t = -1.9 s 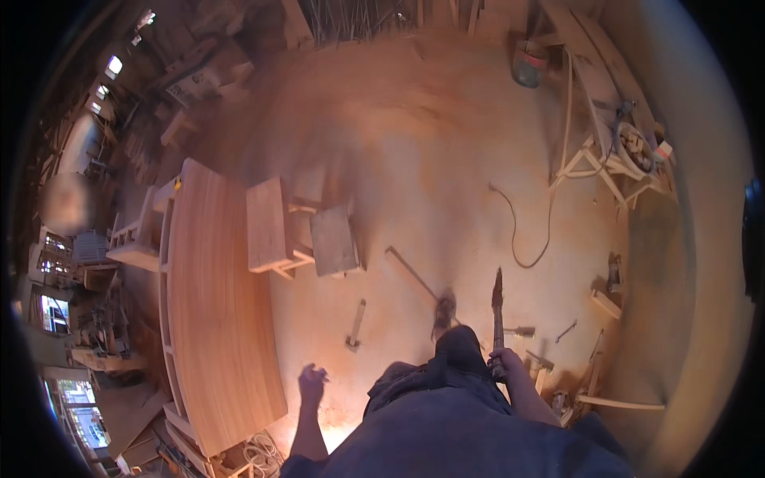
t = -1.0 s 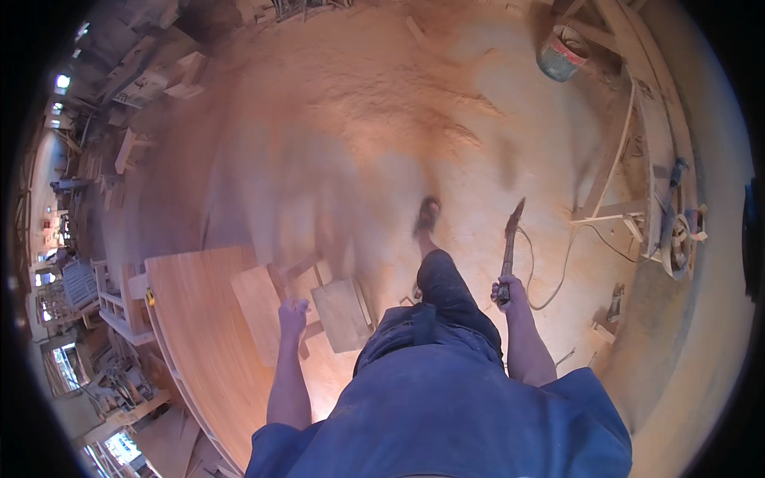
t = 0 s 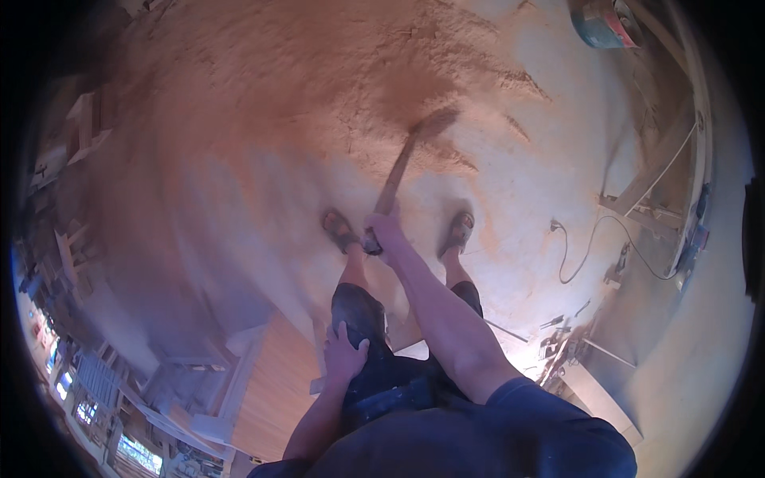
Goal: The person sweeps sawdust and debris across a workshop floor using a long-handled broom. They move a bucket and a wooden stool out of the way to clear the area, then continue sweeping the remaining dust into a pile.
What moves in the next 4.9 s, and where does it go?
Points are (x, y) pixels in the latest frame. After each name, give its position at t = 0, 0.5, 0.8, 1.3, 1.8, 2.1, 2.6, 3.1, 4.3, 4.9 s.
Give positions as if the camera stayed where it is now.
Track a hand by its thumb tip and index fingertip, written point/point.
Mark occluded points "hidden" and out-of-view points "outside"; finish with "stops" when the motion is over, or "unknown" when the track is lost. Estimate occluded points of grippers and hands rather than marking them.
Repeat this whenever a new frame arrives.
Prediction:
long-handled straw broom: (400, 171) (340, 142) (470, 221) (320, 186) (296, 121) (522, 184) (427, 115) (590, 163) (470, 50) (590, 38)
left hand: (365, 342)/(340, 323) (360, 339)/(336, 320) (366, 338)/(342, 319) (353, 339)/(332, 321) (347, 336)/(329, 319) (359, 330)/(338, 311) (406, 310)/(379, 289) (447, 267)/(420, 237) (477, 190)/(441, 172) (545, 105)/(506, 89)
right hand: (367, 220)/(384, 201) (346, 220)/(357, 178) (464, 304)/(480, 268) (299, 244)/(315, 222) (317, 204)/(320, 167) (509, 248)/(521, 221) (433, 193)/(439, 157) (574, 196)/(576, 185) (496, 92)/(499, 72) (597, 71)/(593, 64)

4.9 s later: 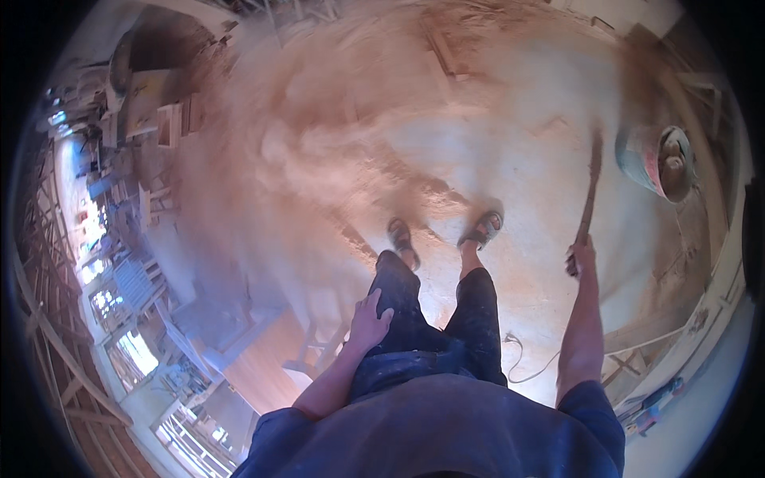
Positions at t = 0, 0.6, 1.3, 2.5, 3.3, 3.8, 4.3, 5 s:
long-handled straw broom: (589, 203) (542, 152) (555, 99) (547, 93) (538, 82) (532, 69) (452, 66) (444, 95)
short wooden block: hidden (446, 79) (446, 79) (465, 97) (587, 119) stops
bunch of flat wood offcuts: (443, 54) (443, 54) (443, 54) (443, 54) (435, 49) (437, 59) (402, 85) (350, 126)
left hand: (392, 311)/(379, 290) (388, 209)/(378, 202) (363, 130)/(349, 128) (452, 78)/(451, 75) (443, 70)/(426, 70) (443, 55)/(439, 57) (390, 96)/(402, 96) (334, 142)/(353, 143)
right hand: (568, 248)/(574, 237) (537, 247)/(558, 211) (545, 170)/(566, 146) (507, 142)/(536, 139) (520, 136)/(540, 126) (507, 115)/(535, 115) (473, 144)/(483, 118) (459, 172)/(471, 143)

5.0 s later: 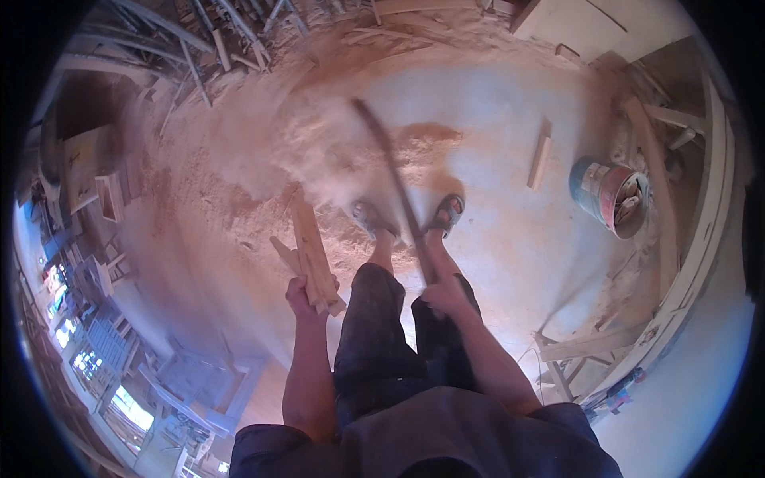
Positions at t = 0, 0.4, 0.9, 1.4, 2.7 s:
long-handled straw broom: (403, 197) (408, 207) (421, 235) (396, 209) (547, 184)
bunch of flat wood offcuts: (311, 251) (300, 271) (271, 296) (300, 264) hidden
left hand: (301, 278)/(317, 264) (294, 287)/(312, 277) (275, 305)/(289, 295) (314, 273)/(315, 267) (359, 244)/(347, 234)
right hand: (427, 291)/(433, 248) (399, 283)/(418, 250) (409, 306)/(431, 272) (404, 311)/(423, 266) (539, 262)/(554, 228)

